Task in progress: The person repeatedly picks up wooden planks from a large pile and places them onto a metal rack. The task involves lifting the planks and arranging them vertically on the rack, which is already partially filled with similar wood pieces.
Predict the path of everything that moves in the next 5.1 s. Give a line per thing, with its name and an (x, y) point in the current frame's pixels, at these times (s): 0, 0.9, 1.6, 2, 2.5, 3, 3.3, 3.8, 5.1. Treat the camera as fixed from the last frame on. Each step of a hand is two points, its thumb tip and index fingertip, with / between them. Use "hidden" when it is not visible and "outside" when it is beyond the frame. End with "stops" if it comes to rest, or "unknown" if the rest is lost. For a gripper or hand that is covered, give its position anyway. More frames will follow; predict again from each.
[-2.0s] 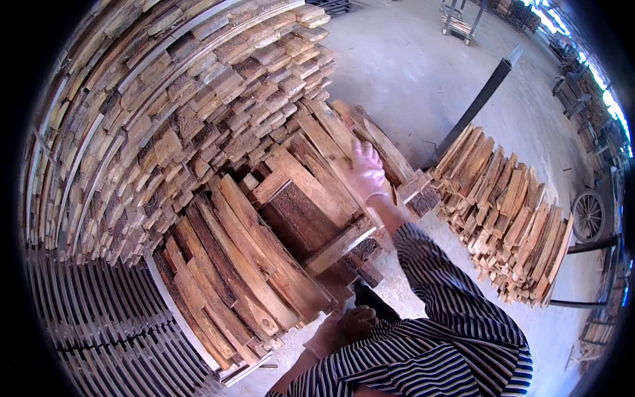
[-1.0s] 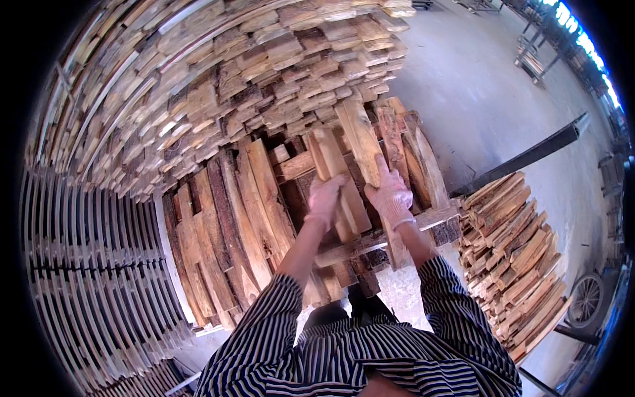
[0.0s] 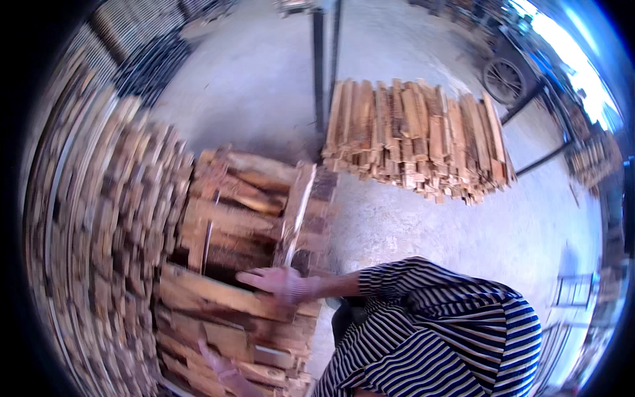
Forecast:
long pale wooden plank: (226, 292) (226, 292) (226, 292) (226, 292) (226, 292) (224, 273) (229, 282) stops
bunch of long narrow planks: (339, 119) (339, 119) (342, 112) (370, 110) (271, 236) (226, 389) (210, 361) outside (210, 357)
brown wooden plank: (236, 219) (236, 219) (236, 219) (236, 219) (236, 219) (236, 219) (232, 225) (234, 284) (236, 266)
left hand: (201, 340)/(204, 328) (356, 145)/(331, 128) (345, 132)/(333, 136) (394, 151)/(368, 149) (258, 230)/(258, 231) (202, 366)/(205, 367) (223, 350)/(204, 363) (200, 378)/(198, 374) (216, 346)/(202, 358)
right hand: (259, 297)/(241, 276) (383, 165)/(382, 163) (369, 136)/(371, 137) (373, 129)/(371, 125) (311, 243)/(287, 207) (222, 287)/(214, 261) (256, 236)/(244, 213) (209, 295)/(196, 276) (245, 224)/(233, 196)

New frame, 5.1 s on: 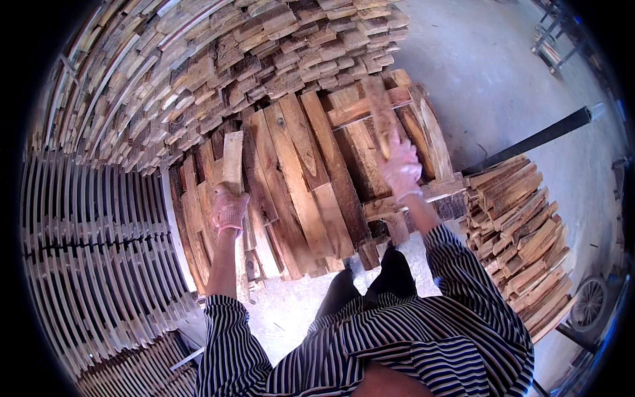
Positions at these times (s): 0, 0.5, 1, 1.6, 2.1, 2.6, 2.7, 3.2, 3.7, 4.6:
short tan wooden plank: (230, 204) (230, 204) (230, 204) (230, 204) (217, 205) (291, 176) (333, 163) (386, 155) (420, 162) hidden
bunch of long narrow planks: (232, 198) (202, 229) (202, 266) (318, 200) (342, 152) (366, 162) (366, 162) hidden hidden hidden
reddish bark-edged plank: (384, 124) (323, 151) (313, 140) hidden hidden hidden hidden hidden hidden hidden
weathered pale wooden plank: (433, 137) (433, 137) (433, 137) (433, 137) (433, 137) (435, 133) (429, 131) (402, 170) (423, 200) hidden
bunch of broad pale planks: hidden hidden hidden hidden hidden hidden hidden (508, 176) (508, 176) (524, 178)
left hand: (245, 196)/(224, 190) (210, 188)/(202, 188) (176, 216)/(201, 219) (285, 155)/(306, 149) (228, 199)/(204, 204) (278, 152)/(291, 151) (311, 137)/(328, 137) (392, 144)/(406, 157) (425, 164)/(418, 164) (497, 160)/(483, 158)
right hand: (379, 156)/(395, 129) (306, 205)/(318, 175) (245, 230)/(246, 202) (311, 201)/(316, 159) (333, 144)/(338, 127) (424, 142)/(439, 120) (417, 144)/(428, 122) (395, 199)/(413, 164) (485, 206)/(501, 217) (508, 197)/(513, 210)

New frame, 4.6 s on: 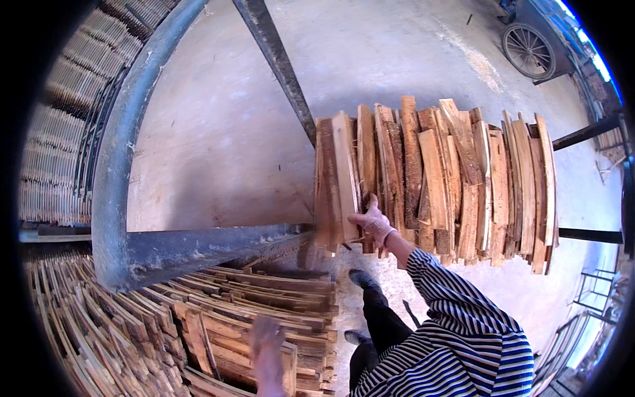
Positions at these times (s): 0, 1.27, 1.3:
bunch of broad pale planks: (337, 179) outside outside
left hand: (266, 329)/(269, 311) outside/(266, 383) outside/(261, 392)
right hand: (352, 221)/(377, 199) outside/(276, 383) outside/(269, 382)

